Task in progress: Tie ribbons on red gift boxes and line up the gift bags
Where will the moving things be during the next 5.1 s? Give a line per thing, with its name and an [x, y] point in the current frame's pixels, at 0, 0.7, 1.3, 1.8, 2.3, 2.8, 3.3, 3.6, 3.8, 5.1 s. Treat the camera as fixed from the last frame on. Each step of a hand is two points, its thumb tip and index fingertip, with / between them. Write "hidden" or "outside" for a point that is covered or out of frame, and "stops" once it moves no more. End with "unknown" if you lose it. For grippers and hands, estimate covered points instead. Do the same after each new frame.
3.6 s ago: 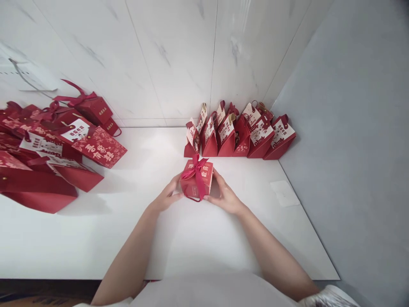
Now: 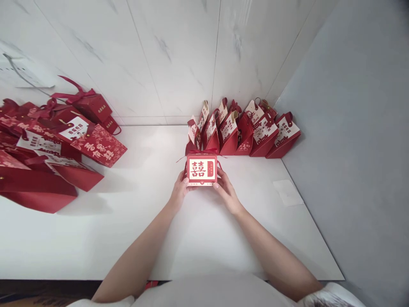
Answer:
red gift box with double-happiness label and ribbon bow: [202, 169] [201, 170] [201, 171] [188, 168] [204, 174] [206, 177] [206, 177] [203, 174] [200, 171] [202, 175]
left hand: [188, 176]/[191, 167] [185, 180]/[189, 169] [202, 189]/[184, 167] [170, 171]/[192, 168] [186, 175]/[213, 180] [188, 177]/[215, 187] [187, 177]/[214, 183] [187, 177]/[209, 177] [184, 176]/[203, 174] [196, 188]/[184, 165]
right hand: [214, 183]/[214, 167] [213, 186]/[214, 167] [203, 195]/[218, 166] [202, 201]/[202, 177] [214, 188]/[223, 164] [216, 183]/[222, 165] [216, 184]/[222, 164] [213, 188]/[217, 167] [211, 193]/[210, 176] [205, 192]/[220, 164]

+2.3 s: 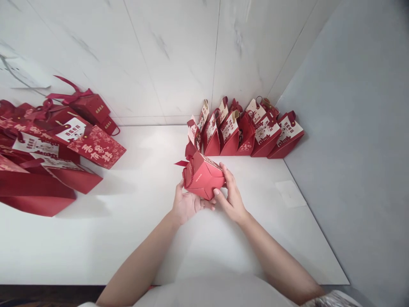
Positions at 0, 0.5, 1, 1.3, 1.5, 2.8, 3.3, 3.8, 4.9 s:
left hand: [186, 177]/[214, 182] [188, 179]/[216, 189] [187, 179]/[214, 185] [187, 179]/[209, 178] [184, 178]/[203, 175] [197, 190]/[184, 167] [190, 186]/[192, 175] [182, 182]/[181, 176] [153, 174]/[158, 182]
right hand: [215, 190]/[223, 165] [216, 185]/[223, 167] [217, 186]/[223, 166] [214, 191]/[218, 170] [212, 196]/[211, 178] [205, 194]/[220, 165] [223, 177]/[216, 172] [224, 175]/[220, 173] [280, 165]/[257, 158]

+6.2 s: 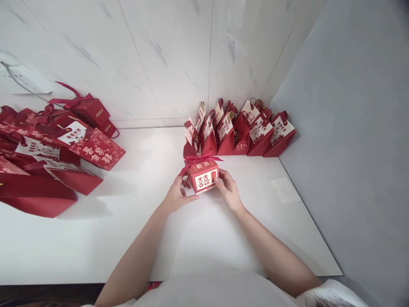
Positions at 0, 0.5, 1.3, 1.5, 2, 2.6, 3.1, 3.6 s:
red gift box with double-happiness label and ribbon bow: [203, 175] [201, 169] [207, 177] [207, 180] [205, 180] [185, 169] [175, 163] [189, 186]
left hand: [196, 195]/[188, 168] [191, 184]/[188, 171] [202, 193]/[182, 173] unknown
right hand: [216, 178]/[214, 169] [214, 179]/[213, 166] [201, 198]/[226, 169] [199, 203]/[226, 171] [201, 200]/[224, 171] [212, 184]/[222, 166] [213, 181]/[221, 166] [211, 187]/[204, 183]

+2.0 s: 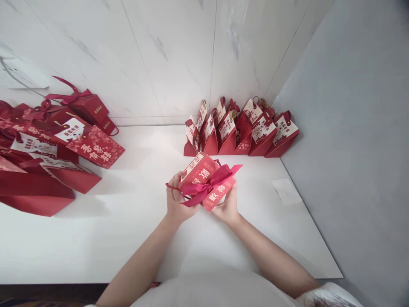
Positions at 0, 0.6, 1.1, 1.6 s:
red gift box with double-happiness label and ribbon bow: [206, 181] [185, 169] [175, 163] [189, 186]
left hand: [203, 197]/[185, 177] [167, 173]/[179, 166] [163, 173]/[184, 168] unknown
right hand: [202, 201]/[226, 172] [214, 185]/[224, 166] [214, 182]/[222, 166] [211, 187]/[205, 183]

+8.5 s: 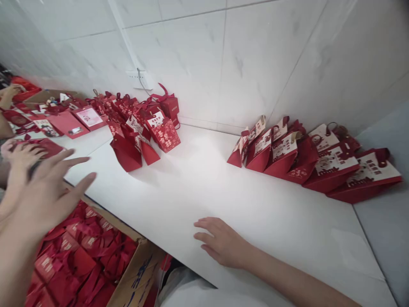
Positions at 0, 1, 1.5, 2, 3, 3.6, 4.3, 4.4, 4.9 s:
plain red gift box with gold lettering and ribbon bow: [169, 106] [169, 106] [170, 103] [206, 133] [232, 178] [229, 181] stops
left hand: [98, 173]/[96, 156] [175, 96]/[155, 87] [175, 103]/[154, 93] [204, 130]/[202, 112] [229, 164]/[230, 156] [222, 173]/[223, 167] [222, 170]/[220, 176] [222, 170]/[220, 176] [218, 166]/[218, 172]
right hand: [205, 244]/[196, 238] [222, 222]/[216, 216] [216, 221]/[214, 217] [222, 222]/[217, 214] [248, 173]/[250, 157] [248, 179]/[248, 169] [231, 200]/[228, 200] [225, 207]/[226, 209] [221, 208]/[210, 206]

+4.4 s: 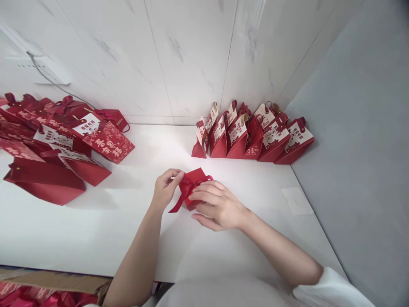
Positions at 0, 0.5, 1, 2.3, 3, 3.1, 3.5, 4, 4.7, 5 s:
left hand: [183, 174]/[184, 181] [179, 171]/[181, 176] [179, 171]/[179, 177] [193, 183]/[189, 176] [195, 184]/[191, 176] [197, 185]/[191, 176] [197, 185]/[192, 176] [197, 186]/[193, 174] [189, 182]/[185, 184] [190, 181]/[185, 187]
right hand: [194, 216]/[195, 216] [190, 218]/[178, 220] [201, 215]/[197, 222] [210, 180]/[206, 173] [188, 209]/[195, 224] [188, 210]/[196, 224] [191, 214]/[202, 224] [191, 234]/[196, 245] [202, 179]/[204, 180] [203, 180]/[205, 185]

